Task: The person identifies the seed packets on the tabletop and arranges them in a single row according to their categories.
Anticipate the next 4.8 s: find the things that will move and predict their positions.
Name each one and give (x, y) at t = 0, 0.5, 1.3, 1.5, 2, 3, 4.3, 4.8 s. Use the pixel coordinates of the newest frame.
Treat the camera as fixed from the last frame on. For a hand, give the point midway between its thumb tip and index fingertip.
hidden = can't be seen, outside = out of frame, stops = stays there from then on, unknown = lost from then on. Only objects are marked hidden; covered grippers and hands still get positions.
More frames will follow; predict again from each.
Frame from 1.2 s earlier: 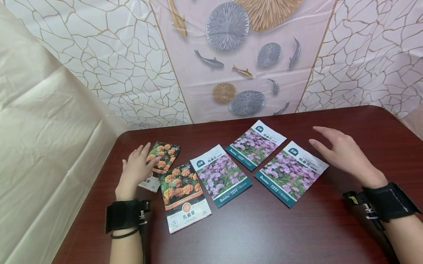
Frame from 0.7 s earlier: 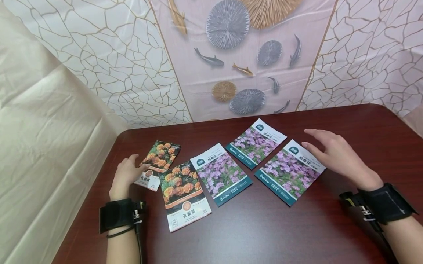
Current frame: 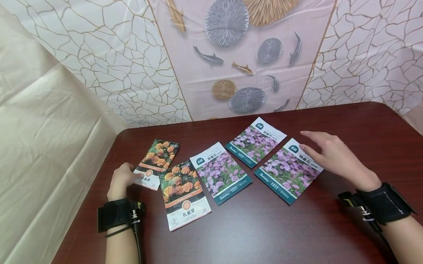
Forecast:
orange marigold seed packet: (156, 164) (154, 163) (134, 170) (133, 173) stops
left hand: (142, 173) (139, 173) (118, 184) (117, 187) (115, 189) (122, 175) (173, 184) (174, 187)
right hand: (304, 141) (305, 141) (296, 151) (293, 154) (289, 161) (287, 164) (286, 166) (280, 176)

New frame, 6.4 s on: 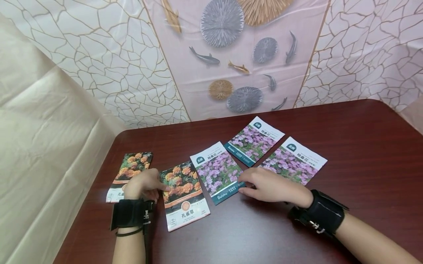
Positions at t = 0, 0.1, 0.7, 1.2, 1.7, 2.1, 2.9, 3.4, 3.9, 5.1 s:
orange marigold seed packet: (184, 194) (184, 194) (184, 194) (184, 194) (183, 194) (182, 194) (178, 177) (175, 172) (171, 174) (162, 174)
left hand: (171, 188) (171, 188) (170, 186) (170, 188) (171, 189) (171, 190) (167, 186) (166, 177) (160, 174) (151, 173)
right hand: (241, 187) (236, 187) (213, 196) (210, 198) (210, 198) (205, 199) (201, 186) (199, 183) (202, 177) (252, 147)

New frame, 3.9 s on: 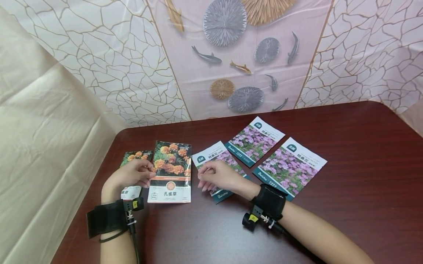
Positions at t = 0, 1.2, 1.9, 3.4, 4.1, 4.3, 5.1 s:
orange marigold seed packet: (171, 172) (162, 172) stops
left hand: (160, 172) (152, 172) (155, 173) (177, 157) (199, 160) (204, 164) (208, 173)
right hand: (203, 176) (253, 147) (261, 145) (257, 154) (251, 166) (251, 167) (249, 174)

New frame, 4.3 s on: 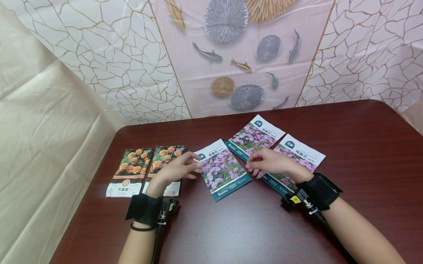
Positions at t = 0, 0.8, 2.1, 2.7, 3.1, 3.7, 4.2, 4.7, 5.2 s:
purple flower seed packet: (221, 169) (221, 170) (220, 166) (224, 155) (217, 151) (215, 150) (209, 158) (204, 165) (205, 168)
left hand: (204, 162) (208, 171) (206, 168) (210, 170) (207, 161) (202, 157) (195, 159) (192, 163) (193, 165)
right hand: (251, 165) (249, 172) (248, 167) (248, 157) (246, 157) (245, 166) stops

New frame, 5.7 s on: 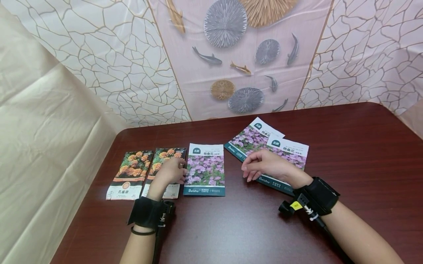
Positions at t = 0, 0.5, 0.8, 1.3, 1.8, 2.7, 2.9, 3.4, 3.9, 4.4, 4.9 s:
purple flower seed packet: (254, 142) (254, 142) (254, 142) (254, 142) (254, 142) (246, 143) (242, 150) (247, 152) (253, 150) (250, 156) (248, 165)
purple flower seed packet: (283, 165) (283, 165) (283, 165) (283, 165) (283, 165) (291, 166) (295, 167) stops
left hand: (192, 166) (192, 165) (195, 165) (205, 166) (222, 174) (227, 181) (227, 181) (231, 185) (232, 186) (234, 187) (236, 193)
right hand: (246, 168) (247, 166) (249, 162) (264, 149) (263, 153) (264, 173) (269, 172) (273, 177) (265, 169) (264, 178) (264, 187)

